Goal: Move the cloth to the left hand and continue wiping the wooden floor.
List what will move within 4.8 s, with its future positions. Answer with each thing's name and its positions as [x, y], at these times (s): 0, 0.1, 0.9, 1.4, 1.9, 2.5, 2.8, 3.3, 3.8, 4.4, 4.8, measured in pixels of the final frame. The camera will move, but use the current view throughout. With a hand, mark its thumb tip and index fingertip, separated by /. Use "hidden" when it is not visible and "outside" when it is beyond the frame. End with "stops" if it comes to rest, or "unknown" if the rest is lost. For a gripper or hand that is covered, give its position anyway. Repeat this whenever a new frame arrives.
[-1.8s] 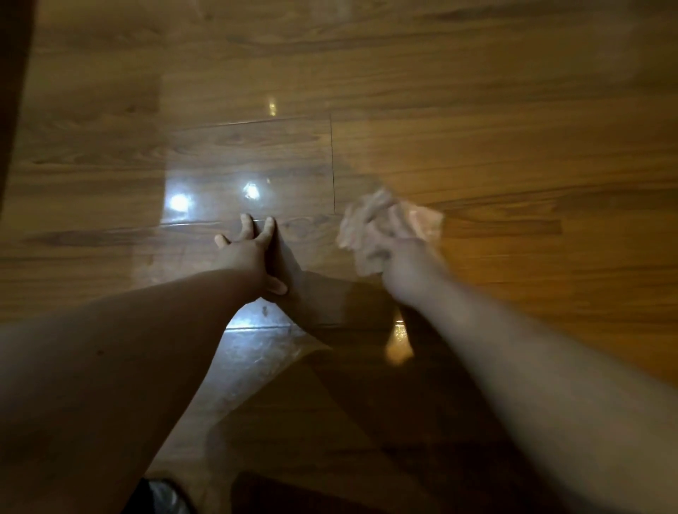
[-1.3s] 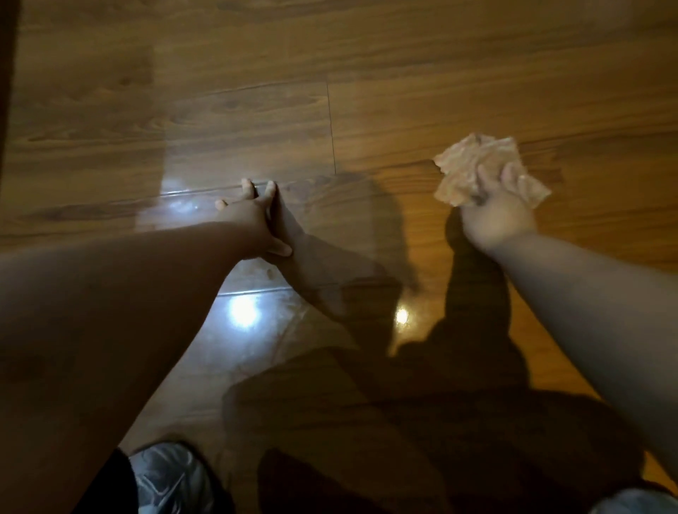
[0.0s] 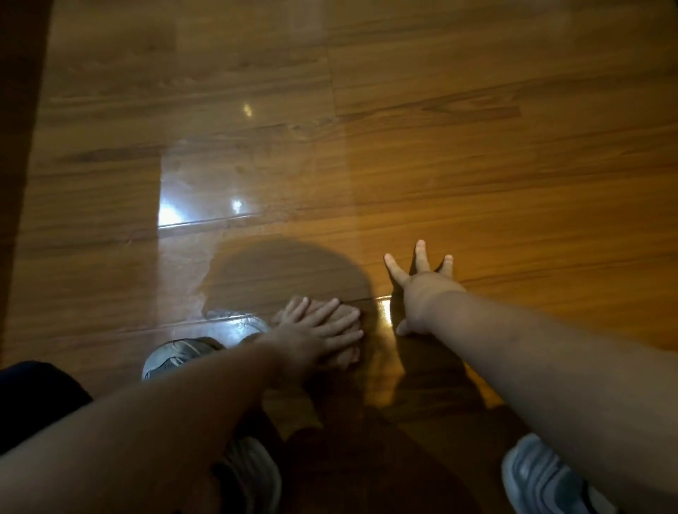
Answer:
pink patterned cleaning cloth: [321, 330] [282, 293] [245, 310] [209, 326] [248, 339] [206, 277] [248, 285] [241, 210] [221, 148] [239, 126] [242, 84]
left hand: [336, 360]/[364, 325] [296, 317]/[311, 274] [277, 317]/[258, 282] [235, 335]/[217, 299] [264, 357]/[272, 320] [227, 281]/[223, 255] [273, 305]/[279, 268] [268, 217]/[263, 184] [249, 150]/[244, 125] [261, 136]/[256, 109] [259, 97]/[260, 73]
right hand: [399, 330]/[390, 252] [394, 334]/[388, 252] [399, 337]/[388, 260] [406, 330]/[381, 279] [333, 265]/[325, 226] [324, 233]/[323, 194] [331, 197]/[332, 163] [353, 148]/[360, 125] [351, 149]/[358, 126] [351, 151]/[361, 125] [352, 152]/[367, 125]

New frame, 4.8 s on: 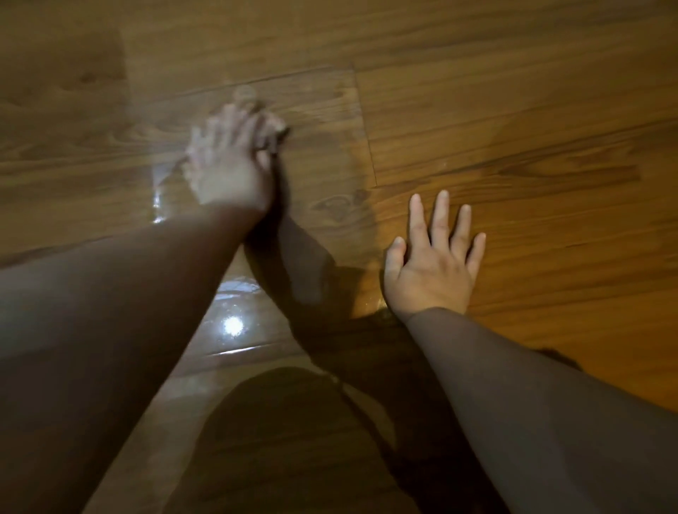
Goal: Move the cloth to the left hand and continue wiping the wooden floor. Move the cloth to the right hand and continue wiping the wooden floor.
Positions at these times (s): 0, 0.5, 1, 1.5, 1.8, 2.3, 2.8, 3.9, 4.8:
pink patterned cleaning cloth: [233, 138] [367, 148] [211, 240] [65, 354] [279, 403] [219, 425] outside outside [182, 487]
left hand: [259, 155]/[258, 116] [388, 168]/[412, 139] [236, 250]/[234, 207] [106, 348]/[75, 323] [293, 439]/[316, 395] [252, 442]/[226, 395] outside outside/[22, 494] outside/[20, 406]
right hand: [401, 241]/[421, 198] [400, 245]/[434, 202] [401, 238]/[424, 197] [399, 305]/[404, 261] [396, 372]/[398, 321] [391, 462]/[392, 408] outside outside outside/[172, 475]

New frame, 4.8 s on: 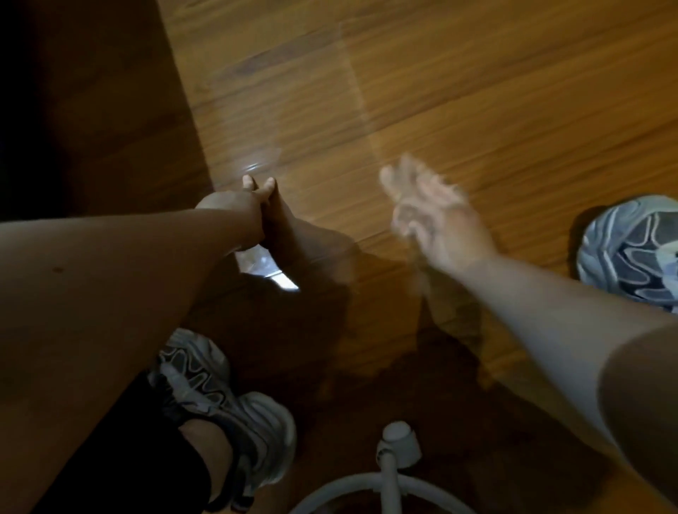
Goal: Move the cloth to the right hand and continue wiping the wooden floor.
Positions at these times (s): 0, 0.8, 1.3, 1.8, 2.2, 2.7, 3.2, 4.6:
pink patterned cleaning cloth: [421, 197] [455, 190] [360, 211] [294, 226] [199, 243] [230, 170] [307, 163] [236, 27]
left hand: [257, 234]/[268, 179] [247, 256]/[275, 186] [258, 246]/[276, 190] [292, 230]/[279, 195] [215, 258]/[195, 237] [238, 180]/[231, 153] [306, 184]/[313, 146] [256, 44]/[250, 12]
right hand: [418, 220]/[405, 198] [437, 217]/[453, 167] [350, 221]/[345, 183] [365, 164]/[364, 139] [330, 150]/[326, 117] [383, 149]/[374, 121] [353, 108]/[355, 67] [345, 57]/[354, 24]

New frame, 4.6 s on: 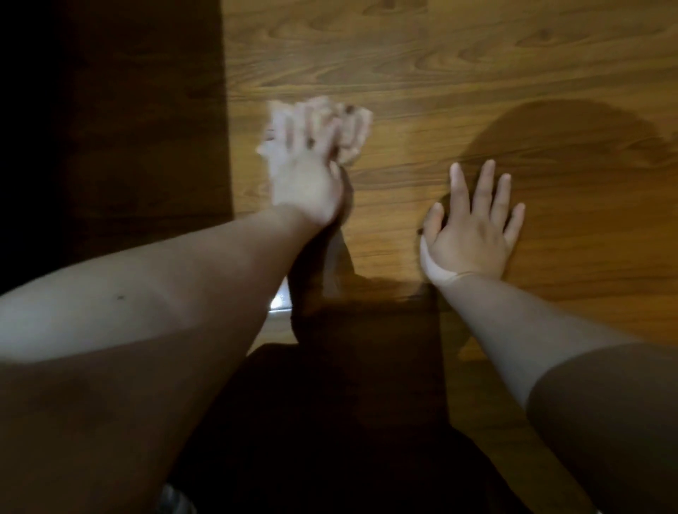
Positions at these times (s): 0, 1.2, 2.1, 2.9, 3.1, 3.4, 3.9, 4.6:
pink patterned cleaning cloth: [315, 132] [181, 201] [124, 161] [131, 292] [287, 300] [94, 379] [260, 401] [361, 495]
left hand: [334, 159]/[336, 117] [215, 207]/[196, 161] [143, 174]/[123, 138] [167, 293]/[130, 269] [290, 326]/[299, 280] [133, 390]/[82, 376] [278, 430]/[275, 378] outside/[377, 480]
right hand: [437, 207]/[456, 168] [291, 182]/[304, 140] [274, 217]/[283, 173] [348, 257]/[339, 216] [361, 283]/[349, 245] [386, 328]/[375, 286] [398, 386]/[389, 340] [438, 471]/[419, 412]

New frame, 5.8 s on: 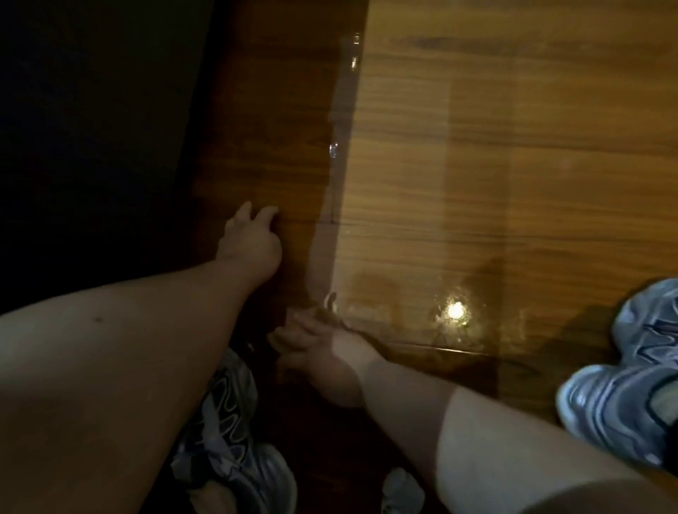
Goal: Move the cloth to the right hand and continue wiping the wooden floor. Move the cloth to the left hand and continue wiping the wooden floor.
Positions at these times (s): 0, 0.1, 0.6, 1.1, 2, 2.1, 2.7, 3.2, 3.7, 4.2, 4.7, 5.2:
pink patterned cleaning cloth: [305, 337] [306, 339] [354, 349] [443, 361] [439, 329] [421, 323] [332, 331] [217, 248] [323, 304] [299, 335] [275, 323] [424, 289]
left hand: [268, 231]/[274, 206] [276, 228]/[283, 205] [291, 253]/[293, 223] [365, 322]/[362, 283] [457, 363]/[467, 332] [425, 358]/[437, 330] [349, 363]/[342, 320] [256, 248]/[225, 231] [338, 335]/[334, 293] [320, 363]/[308, 324] [295, 341]/[264, 299] [410, 255]/[396, 254]
right hand: [335, 325]/[326, 301] [340, 312]/[331, 295] [353, 393]/[322, 368] [429, 378]/[423, 331] [501, 279]/[504, 246] [482, 267]/[487, 232] [398, 264]/[388, 233] [408, 247]/[390, 216] [429, 227]/[413, 192] [428, 263]/[412, 227] [461, 294]/[446, 262] [471, 278]/[454, 272]

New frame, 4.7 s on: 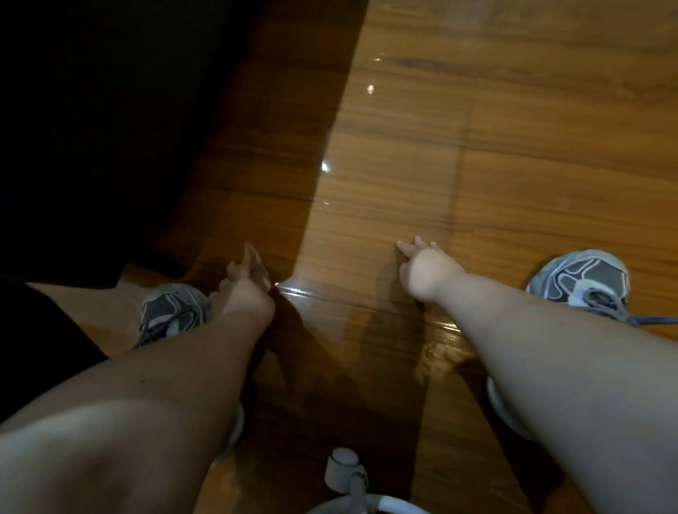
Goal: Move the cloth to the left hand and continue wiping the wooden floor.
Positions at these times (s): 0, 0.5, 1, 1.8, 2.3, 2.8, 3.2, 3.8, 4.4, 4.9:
pink patterned cleaning cloth: [245, 276] [370, 251] [443, 150] [484, 95] outside outside [400, 8] [409, 0] outside outside
left hand: [260, 293]/[238, 254] [357, 218]/[350, 221] [447, 122]/[447, 138] [472, 63]/[477, 39] outside outside [417, 35]/[411, 14] [410, 19]/outside [397, 13]/[409, 1] outside
right hand: [407, 265]/[401, 240] [412, 247]/[400, 243] [459, 152]/[454, 146] [511, 79]/[506, 71] outside outside [454, 29]/[458, 7] outside outside outside

